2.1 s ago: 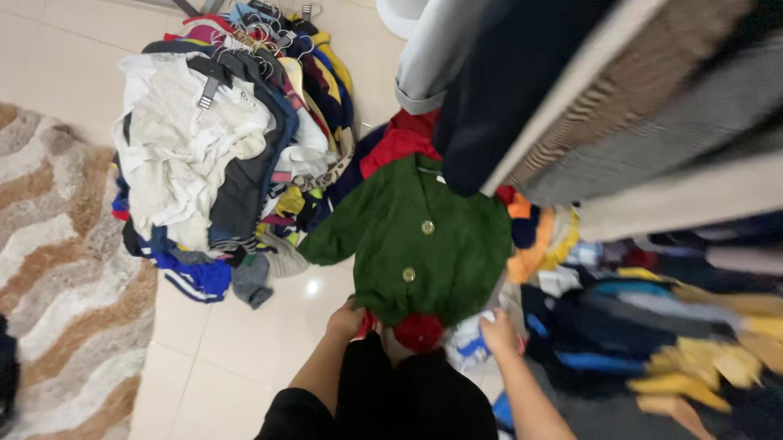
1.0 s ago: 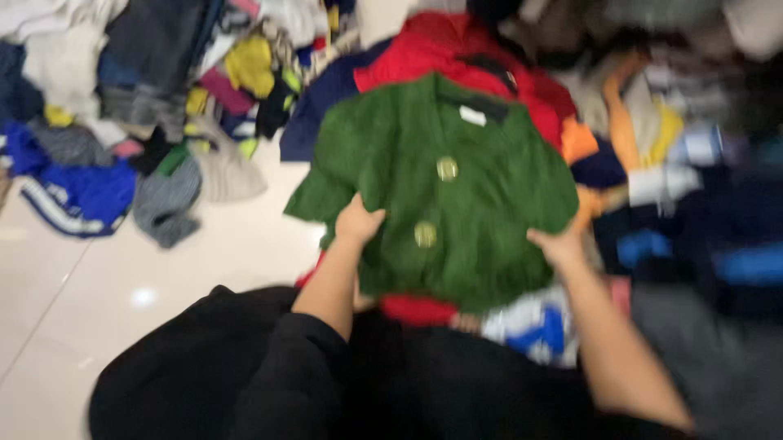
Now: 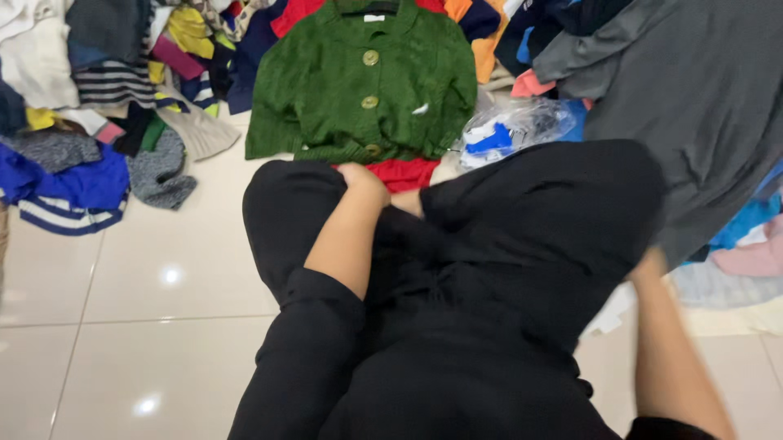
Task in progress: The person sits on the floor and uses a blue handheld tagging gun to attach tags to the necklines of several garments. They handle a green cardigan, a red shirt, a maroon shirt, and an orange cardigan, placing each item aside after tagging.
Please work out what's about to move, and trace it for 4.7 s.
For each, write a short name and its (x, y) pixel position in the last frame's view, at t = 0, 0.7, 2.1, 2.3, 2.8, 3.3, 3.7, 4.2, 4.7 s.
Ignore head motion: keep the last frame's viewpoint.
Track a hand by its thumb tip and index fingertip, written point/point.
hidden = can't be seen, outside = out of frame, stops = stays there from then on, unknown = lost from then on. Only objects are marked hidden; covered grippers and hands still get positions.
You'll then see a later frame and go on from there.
green knit cardigan on a hanger: (367, 83) (367, 83) (367, 83) (367, 83) (372, 74) (368, 67) (378, 99) (390, 151) (392, 153)
left hand: (389, 201)/(367, 188) (383, 175)/(361, 179) (388, 170)/(377, 169) (386, 159)/(377, 153) (372, 137)/(376, 125) (365, 123)/(361, 111) (405, 133)/(403, 112) (322, 109)/(309, 96) (326, 119)/(316, 116)
right hand: (620, 243)/(634, 238) (585, 143)/(587, 140) (496, 114)/(497, 115) (465, 117)/(464, 116) (457, 143)/(462, 152) (446, 142)/(449, 144) (452, 122)/(455, 136) (441, 160)/(445, 147) (432, 163)/(440, 149)

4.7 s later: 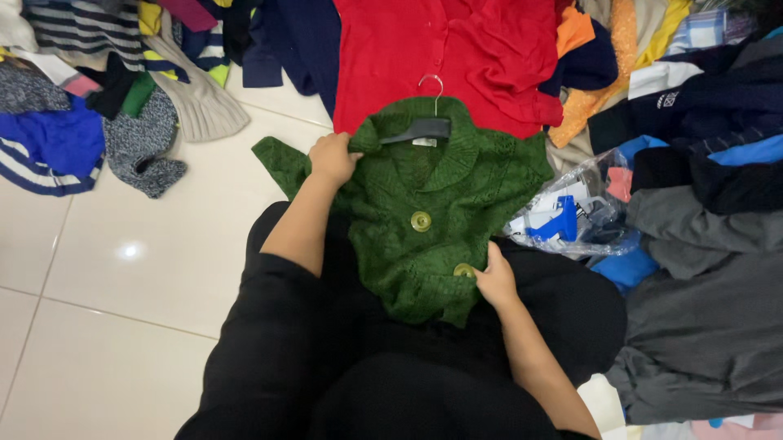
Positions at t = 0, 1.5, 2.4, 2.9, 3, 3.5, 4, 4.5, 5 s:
green knit cardigan on a hanger: (423, 214) (401, 251) (394, 248) (400, 247) (400, 245) (405, 241) (401, 240) (392, 245) (387, 245)
black-and-white striped tag: hidden hidden hidden hidden hidden hidden hidden (434, 278) (415, 282)
left hand: (360, 162)/(349, 150) (396, 281)/(395, 268) (405, 281)/(409, 274) (411, 274)/(407, 273) (409, 274)/(406, 273) (405, 275)/(401, 273) (404, 277)/(404, 274) (397, 263)/(407, 265) (404, 276)/(407, 269)
right hand: (463, 272)/(478, 252) (457, 266)/(470, 246) (420, 275)/(415, 269) (471, 252)/(472, 250) (523, 230)/(527, 226) (548, 210)/(552, 208) (545, 208)/(563, 207) (441, 308)/(460, 289) (451, 285)/(460, 276)

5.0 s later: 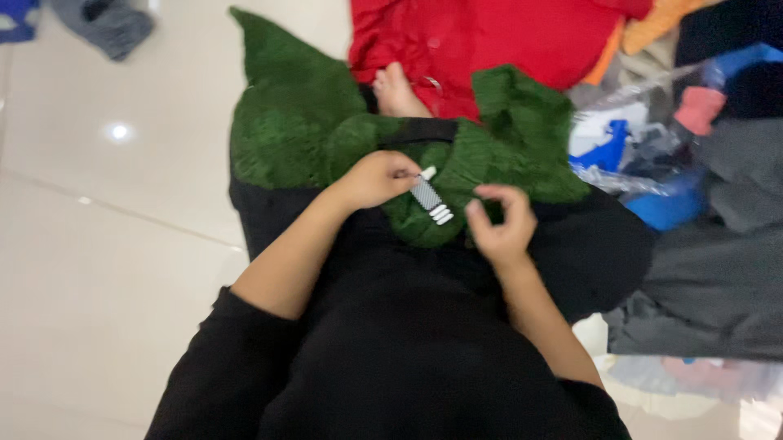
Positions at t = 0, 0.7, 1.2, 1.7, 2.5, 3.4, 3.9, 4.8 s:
blue tagging gun: (608, 147) (605, 141) (636, 149) (534, 213) (470, 206) (464, 208) (457, 207) (472, 218)
left hand: (419, 192)/(423, 185) (416, 191)/(418, 185) (407, 195)/(426, 188) (415, 198)/(423, 186) (415, 200)/(425, 185) (407, 204)/(427, 186) (414, 208)/(426, 190) (423, 203)/(427, 190)
right hand: (474, 208)/(488, 200) (576, 141)/(599, 164) (611, 152)/(622, 140) (525, 230)/(538, 217) (457, 221)/(472, 230) (450, 220)/(463, 231) (442, 225)/(461, 239) (456, 239)/(452, 226)

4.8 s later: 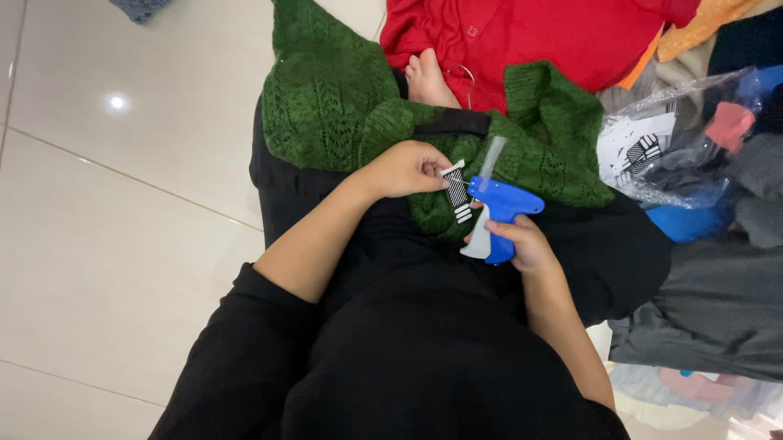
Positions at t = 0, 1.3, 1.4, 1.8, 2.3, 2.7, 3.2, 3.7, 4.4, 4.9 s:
blue tagging gun: (499, 211) (489, 208) (489, 208) (497, 211) (495, 209) (494, 209) (494, 211) (494, 208) (489, 207) (477, 204)
right hand: (481, 233)/(476, 219) (473, 231)/(470, 220) (470, 228)/(467, 218) (482, 231)/(473, 215) (476, 224)/(470, 214) (462, 227)/(471, 214) (462, 230)/(477, 211) (472, 227)/(472, 214) (467, 221)/(475, 215) (454, 217)/(461, 208)

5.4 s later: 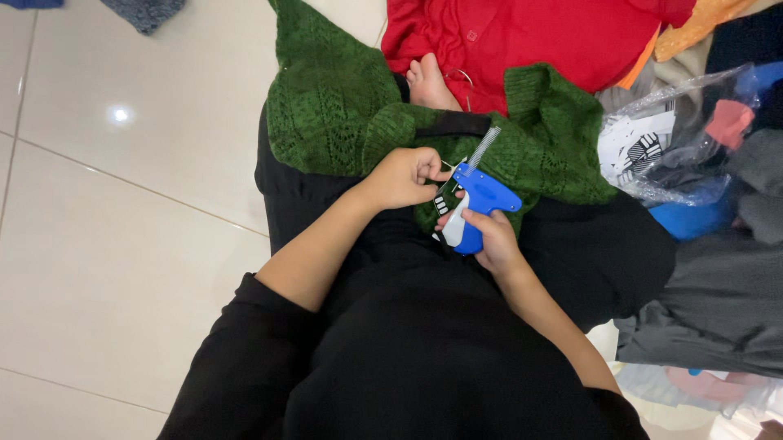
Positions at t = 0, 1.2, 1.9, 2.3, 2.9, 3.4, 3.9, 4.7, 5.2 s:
green knit cardigan on a hanger: (437, 144) (446, 143) (456, 143) (456, 143) (456, 143) (452, 163) (474, 88) outside outside
blue tagging gun: (481, 202) (610, 208) (635, 145) (639, 140) (648, 148) stops
black-and-white striped tag: (444, 200) (459, 194) (481, 184) (481, 184) (481, 184) (460, 196) (468, 69) outside outside
left hand: (433, 196)/(432, 184) (453, 178)/(451, 172) (478, 297)/(471, 290) (457, 279)/(421, 273) (462, 221)/(465, 216) (375, 151)/(369, 122) (366, 93)/(304, 41) (431, 122)/(428, 64) outside
right hand: (463, 219)/(455, 203) (611, 223)/(615, 207) (654, 162)/(652, 155) (639, 166)/(663, 166) (563, 187)/(575, 166) (567, 185)/(580, 171) (620, 131)/(642, 120) outside (249, 70)/(272, 37)

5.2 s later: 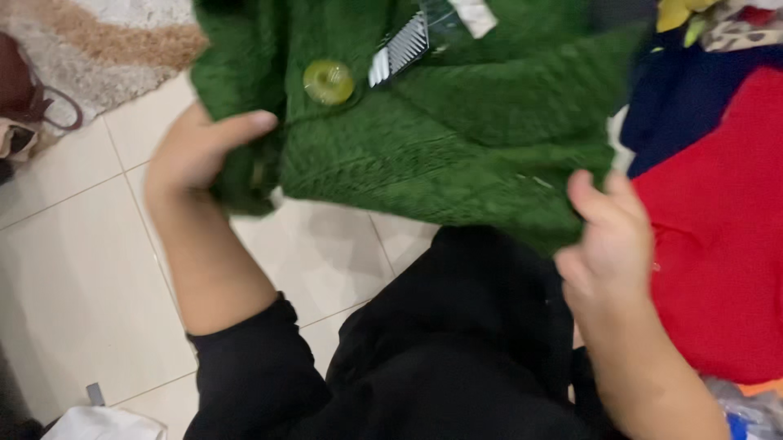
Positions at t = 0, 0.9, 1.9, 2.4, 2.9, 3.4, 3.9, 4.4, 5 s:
green knit cardigan on a hanger: (410, 122) (320, 154) (357, 164) stops
red button-up shirt: (722, 232) (722, 232) (722, 232) outside (738, 268) (779, 285) (744, 273) (726, 264) (702, 253)
black-and-white striped tag: (399, 50) (383, 98) (397, 106) stops
left hand: (270, 127)/(273, 94) (420, 201)/(411, 171) (592, 166)/(557, 146) (639, 185)/(623, 182) (494, 325)/(479, 300) (591, 248)/(590, 234) (529, 244)/(524, 244) (529, 242)/(544, 240) (540, 250)/(548, 239)
right hand: (578, 182)/(591, 166) (565, 253)/(583, 247) (668, 281)/(681, 288) (697, 276)/(697, 276) (613, 411)/(596, 400) (567, 361)/(575, 375) (582, 360)/(585, 378) (577, 356)/(581, 375) (569, 351)/(574, 369)

